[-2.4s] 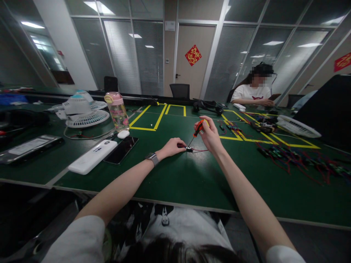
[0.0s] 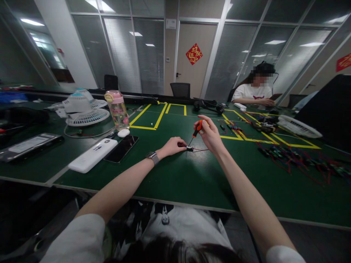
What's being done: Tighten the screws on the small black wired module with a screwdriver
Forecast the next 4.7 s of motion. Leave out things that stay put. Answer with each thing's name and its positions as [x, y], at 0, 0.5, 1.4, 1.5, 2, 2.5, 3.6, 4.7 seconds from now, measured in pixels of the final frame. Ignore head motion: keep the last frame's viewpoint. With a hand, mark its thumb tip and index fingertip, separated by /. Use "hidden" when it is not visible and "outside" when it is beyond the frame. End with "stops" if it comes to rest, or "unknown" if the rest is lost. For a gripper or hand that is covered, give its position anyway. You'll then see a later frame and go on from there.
left hand: [187, 149]/[187, 148] [187, 149]/[187, 147] [187, 149]/[187, 147] [187, 149]/[187, 147] [186, 149]/[187, 148] [187, 148]/[187, 148] [185, 132]/[188, 131] [186, 149]/[187, 148]
right hand: [201, 120]/[198, 119] [200, 121]/[196, 120] [201, 121]/[198, 119] [202, 120]/[199, 119] [202, 120]/[199, 120] [202, 120]/[199, 120] [197, 122]/[191, 123] [197, 127]/[206, 124]

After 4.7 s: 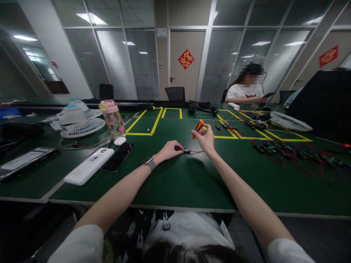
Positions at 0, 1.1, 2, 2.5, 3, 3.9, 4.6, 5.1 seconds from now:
right hand: [192, 130]/[201, 126] [192, 130]/[200, 126] [188, 134]/[188, 120] [188, 133]/[191, 123] [189, 133]/[193, 121] [193, 130]/[197, 116] [197, 132]/[207, 129] [198, 133]/[196, 128]

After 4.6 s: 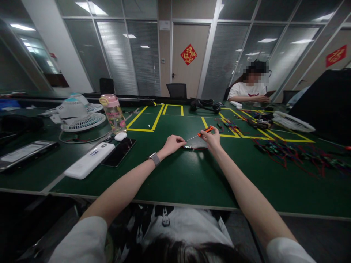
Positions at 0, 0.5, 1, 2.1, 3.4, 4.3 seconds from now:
orange and black screwdriver: [200, 134] [201, 127] [193, 137] [173, 137] stops
small black module with red wires: [188, 148] [188, 148] [191, 148] [189, 149] [195, 145] [231, 148]
left hand: [186, 143]/[187, 144] [185, 143]/[186, 145] [187, 144]/[187, 149] [168, 138]/[169, 136] [190, 144]/[190, 147] [182, 139]/[184, 141]
right hand: [199, 130]/[209, 127] [200, 131]/[198, 126] [197, 139]/[189, 135] [192, 152]/[192, 148] [190, 150]/[188, 145] [231, 150]/[231, 150]

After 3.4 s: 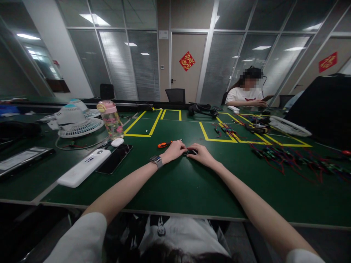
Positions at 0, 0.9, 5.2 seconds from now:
small black module with red wires: [191, 151] [228, 153] hidden
left hand: [187, 150]/[187, 153] [179, 145]/[181, 146] unknown
right hand: [187, 156]/[186, 150] [229, 155]/[228, 156] unknown

